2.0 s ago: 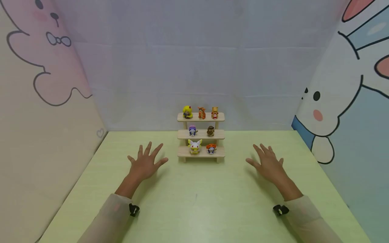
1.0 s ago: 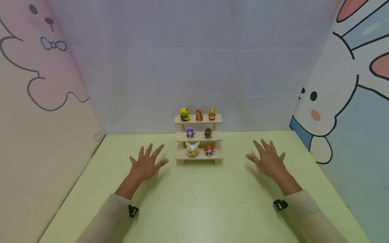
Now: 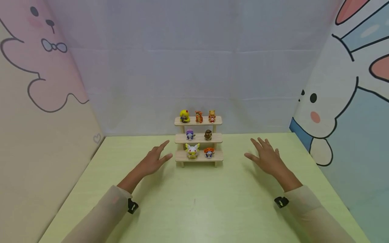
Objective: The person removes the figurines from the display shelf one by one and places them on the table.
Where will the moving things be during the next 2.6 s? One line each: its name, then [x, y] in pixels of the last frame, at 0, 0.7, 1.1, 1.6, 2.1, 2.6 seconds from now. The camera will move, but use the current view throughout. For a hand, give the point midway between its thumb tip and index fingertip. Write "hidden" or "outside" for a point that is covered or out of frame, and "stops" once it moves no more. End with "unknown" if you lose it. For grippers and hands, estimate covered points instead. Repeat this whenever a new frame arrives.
left hand: [169, 147] [175, 140] [177, 138] stops
right hand: [248, 146] [239, 143] [232, 136] [223, 126] [218, 116] [211, 113]

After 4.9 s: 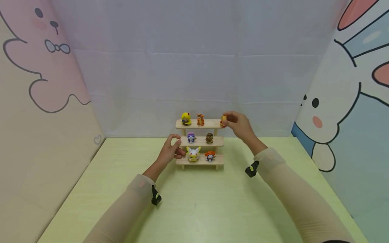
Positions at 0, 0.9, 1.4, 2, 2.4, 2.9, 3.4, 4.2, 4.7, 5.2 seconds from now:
yellow-orange bear figurine: [224, 122] [233, 128] [235, 135] [235, 142] [235, 146] [235, 149] stops
right hand: [222, 118] [232, 125] [234, 132] [234, 140] [233, 144] [234, 146] [233, 147] [234, 139] [232, 131] [226, 125]

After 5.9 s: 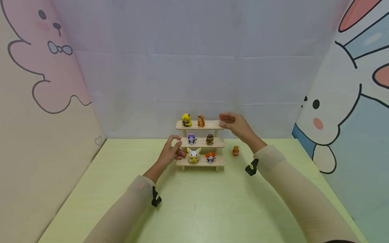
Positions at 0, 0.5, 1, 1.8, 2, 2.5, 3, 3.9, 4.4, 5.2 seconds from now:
orange tiger figurine: [201, 121] [201, 121] [201, 121] [200, 120] [200, 120] [200, 120] [204, 121] [215, 122] [220, 123] [231, 127]
right hand: [219, 119] [210, 118] [203, 118] [196, 118] [196, 118] [197, 118] [200, 118] [212, 118] [217, 118] [228, 123]

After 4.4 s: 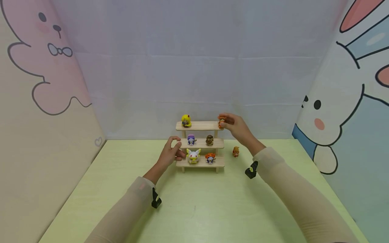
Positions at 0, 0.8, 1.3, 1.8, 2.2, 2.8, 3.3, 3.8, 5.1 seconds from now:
orange tiger figurine: [221, 124] [232, 128] [238, 132] [243, 139] [246, 143] [247, 149] stops
right hand: [219, 119] [230, 124] [236, 130] [241, 135] [244, 140] [245, 146] [245, 149] [244, 150] [237, 129]

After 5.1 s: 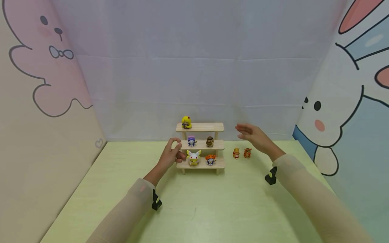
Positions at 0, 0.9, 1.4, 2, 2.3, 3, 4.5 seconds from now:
yellow-haired figurine: [187, 123] [187, 123] [187, 123] [187, 123] [187, 123] [186, 122] [202, 124]
right hand: [237, 130] [215, 120] [201, 119] [190, 119] [185, 119] [181, 119] [198, 121]

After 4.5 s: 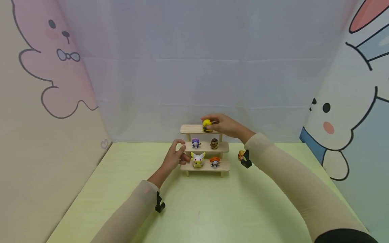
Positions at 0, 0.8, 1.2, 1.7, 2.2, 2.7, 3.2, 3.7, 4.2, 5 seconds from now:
yellow-haired figurine: [207, 126] [219, 126] [226, 127] [234, 127] [242, 131] [252, 136] [259, 142] [264, 147] [264, 152] [265, 155]
right hand: [203, 123] [216, 123] [222, 124] [231, 124] [240, 128] [249, 134] [256, 139] [261, 145] [261, 150] [263, 154]

